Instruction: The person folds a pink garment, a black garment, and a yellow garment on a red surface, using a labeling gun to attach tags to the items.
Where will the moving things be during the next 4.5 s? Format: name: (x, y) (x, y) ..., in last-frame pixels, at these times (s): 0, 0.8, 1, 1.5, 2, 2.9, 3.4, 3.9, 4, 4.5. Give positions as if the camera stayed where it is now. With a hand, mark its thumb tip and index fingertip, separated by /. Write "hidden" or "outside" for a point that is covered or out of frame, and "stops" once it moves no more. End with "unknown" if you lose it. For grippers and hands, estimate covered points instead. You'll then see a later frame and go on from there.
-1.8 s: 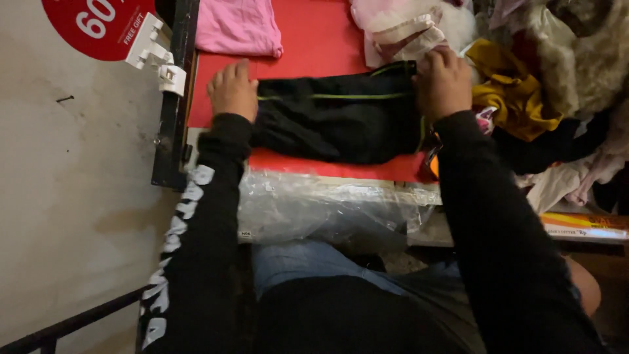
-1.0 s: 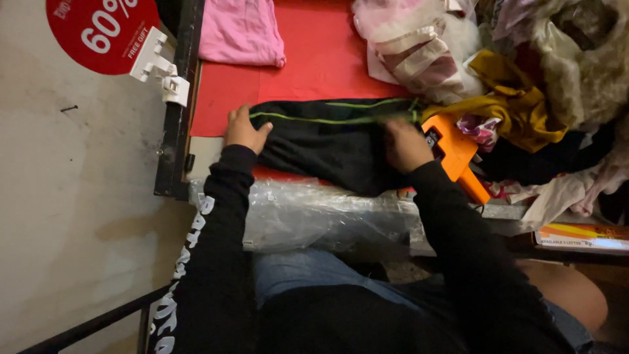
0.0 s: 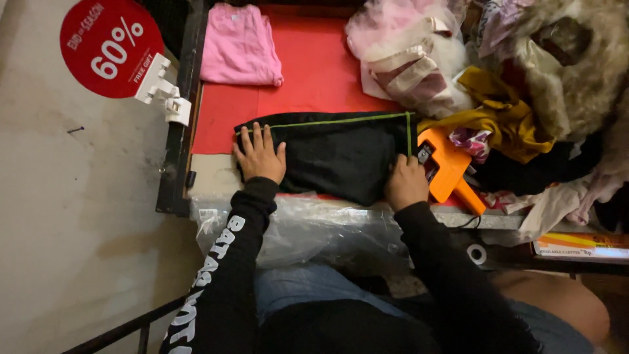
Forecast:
black shorts with green stitching: (332, 155) (327, 156) (324, 156) (321, 157) (348, 152) (374, 150) (358, 154) (352, 149) (351, 149) (345, 150)
left hand: (284, 144)/(266, 127) (254, 143)/(227, 135) (260, 144)/(236, 141) (272, 145)/(248, 137) (324, 154)/(300, 123) (348, 163)/(326, 136) (338, 150)/(324, 117) (344, 159)/(308, 144) (340, 159)/(316, 145) (327, 153)/(303, 141)
right hand: (395, 169)/(400, 167) (384, 165)/(401, 152) (365, 156)/(377, 142) (352, 155)/(365, 131) (351, 149)/(342, 131) (365, 171)/(383, 154) (370, 172)/(351, 156) (358, 167)/(380, 151) (358, 167)/(378, 151) (368, 156)/(376, 144)

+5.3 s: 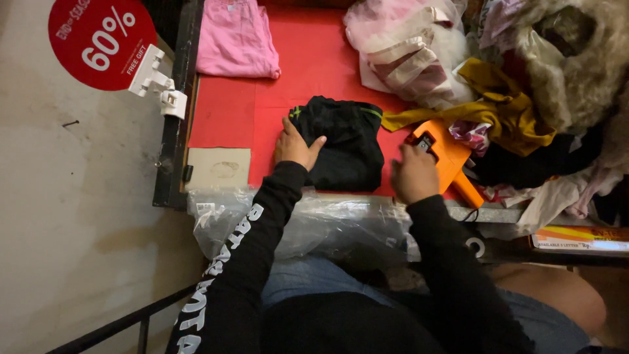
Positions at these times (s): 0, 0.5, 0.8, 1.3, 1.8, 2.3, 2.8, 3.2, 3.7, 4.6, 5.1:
black shorts with green stitching: (341, 143) (343, 147) (325, 119) (282, 83) (288, 89) (291, 90) (295, 94) (293, 93) (291, 96) (263, 44) (317, 105)
left hand: (322, 138)/(284, 120) (322, 146)/(298, 125) (296, 108)/(287, 89) (252, 75)/(236, 60) (265, 86)/(241, 67) (269, 89)/(250, 59) (271, 101)/(248, 74) (272, 101)/(249, 77) (270, 103)/(251, 84) (239, 48)/(214, 28) (301, 109)/(279, 95)
right hand: (392, 164)/(401, 148) (457, 182)/(473, 170) (452, 182)/(469, 165) (447, 189)/(471, 164) (446, 188)/(471, 166) (455, 178)/(468, 164) (451, 182)/(468, 170) (449, 184)/(469, 167) (338, 162)/(353, 141) (338, 157)/(357, 136) (357, 152)/(380, 127)

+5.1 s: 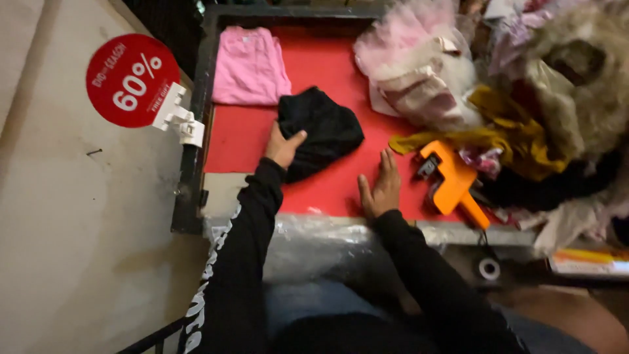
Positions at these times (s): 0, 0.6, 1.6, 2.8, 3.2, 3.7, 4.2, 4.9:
black shorts with green stitching: (320, 131) (352, 188) (366, 190) (349, 218) (349, 218) (349, 218) (349, 218) (357, 208)
orange labeling gun: (451, 179) (451, 179) (441, 178) (421, 197) (420, 215) (422, 205) (429, 187) (443, 195)
left hand: (305, 132)/(284, 118) (331, 158)/(313, 146) (347, 184)/(336, 152) (350, 165)/(363, 160) (362, 171)/(377, 170) (362, 161)/(359, 158) (348, 154)/(349, 151) (348, 158)/(335, 144)
right hand: (361, 177)/(383, 152) (373, 185)/(383, 175) (445, 207)/(466, 186) (395, 234)/(399, 222) (395, 245)/(405, 248) (411, 227)/(417, 214) (444, 216)/(461, 192) (436, 203)/(441, 182)

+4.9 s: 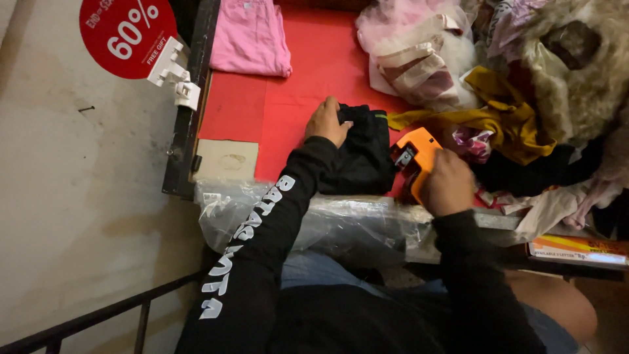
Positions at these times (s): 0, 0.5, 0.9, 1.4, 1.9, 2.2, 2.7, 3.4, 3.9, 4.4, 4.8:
black shorts with green stitching: (358, 152) (340, 150) (324, 107) (272, 9) (263, 14) (256, 2) (267, 13) (263, 30) stops
orange labeling gun: (418, 159) (418, 159) (418, 159) (418, 159) (418, 159) (418, 159) (418, 159) (418, 159) (418, 159) (418, 159) (433, 153)
mustard yellow leggings: (501, 116) (501, 116) (501, 116) (501, 116) (501, 116) (501, 116) (501, 116) (501, 116) (513, 107) (378, 131) (363, 124)
small white price sticker: hidden hidden (331, 90) outside outside stops
left hand: (349, 124)/(337, 110) (341, 137)/(311, 124) (320, 98)/(310, 81) (254, 3)/outside (281, 86)/(276, 20) (261, 20)/outside (277, 67)/(276, 32) (349, 127)/(336, 106) (347, 128)/(335, 108) (368, 109)/(373, 113) (311, 117)/(300, 104)
right hand: (432, 172)/(438, 152) (342, 150)/(345, 125) (360, 137)/(370, 117) (343, 142)/(359, 123) (338, 139)/(355, 123) (337, 137)/(355, 122) (338, 139)/(355, 123) (420, 127)/(419, 110) (505, 136)/(517, 125) (383, 145)/(408, 117) (435, 179)/(457, 152)

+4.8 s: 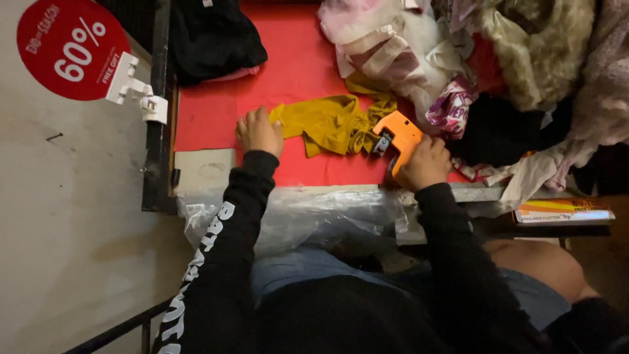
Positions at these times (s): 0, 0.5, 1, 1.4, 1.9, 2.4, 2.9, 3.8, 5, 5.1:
orange labeling gun: (401, 143) (405, 147) (396, 132) (403, 128) (429, 132) (401, 130) stops
mustard yellow leggings: (329, 122) (324, 121) (316, 123) (316, 124) (323, 132) (307, 90) (305, 95) (302, 135) (299, 152) (299, 151)
left hand: (277, 122)/(265, 110) (335, 146)/(334, 128) (350, 152)/(343, 146) (353, 152)/(341, 136) (318, 145)/(319, 131) (249, 58)/(278, 51) (241, 66)/(272, 58) (246, 146)/(244, 134) (214, 158)/(218, 156) (228, 145)/(228, 128)
right hand: (407, 167)/(424, 138) (419, 179)/(437, 133) (409, 171)/(428, 135) (406, 171)/(431, 137) (439, 177)/(458, 137) (372, 134)/(371, 134) (349, 156)/(342, 145) (362, 148)/(362, 127) (387, 150)/(381, 140) (386, 155)/(379, 134)

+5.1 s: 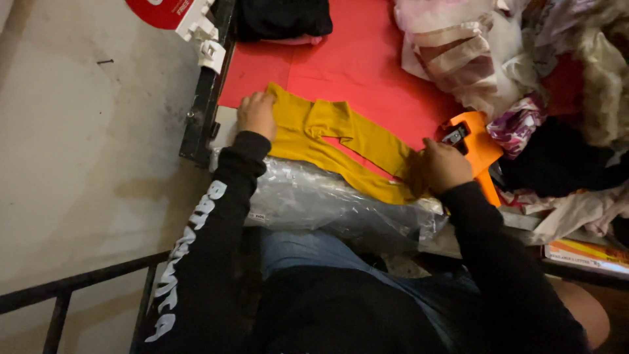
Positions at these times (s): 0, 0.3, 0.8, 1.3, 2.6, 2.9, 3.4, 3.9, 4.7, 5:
orange labeling gun: (475, 148) (475, 148) (475, 148) (475, 148) (475, 148) (485, 153) (463, 137) (413, 81) (382, 70) (382, 70)
mustard yellow leggings: (339, 141) (347, 137) (352, 142) (344, 141) (341, 145) (338, 148) (330, 139) (325, 135) (338, 146) (321, 138)
left hand: (270, 118)/(273, 101) (295, 110)/(281, 93) (279, 111)/(266, 90) (295, 108)/(300, 94) (260, 113)/(246, 94) (329, 132)/(326, 116) (414, 149)/(414, 143) (410, 171)/(418, 161) (350, 126)/(349, 120) (277, 92)/(267, 83)
right hand: (428, 165)/(426, 143) (413, 157)/(423, 146) (502, 143)/(508, 142) (475, 148)/(479, 133) (454, 188)/(460, 173) (478, 200)/(495, 185) (468, 181)/(481, 155) (424, 118)/(433, 97) (447, 145)/(445, 137) (402, 149)/(413, 127)

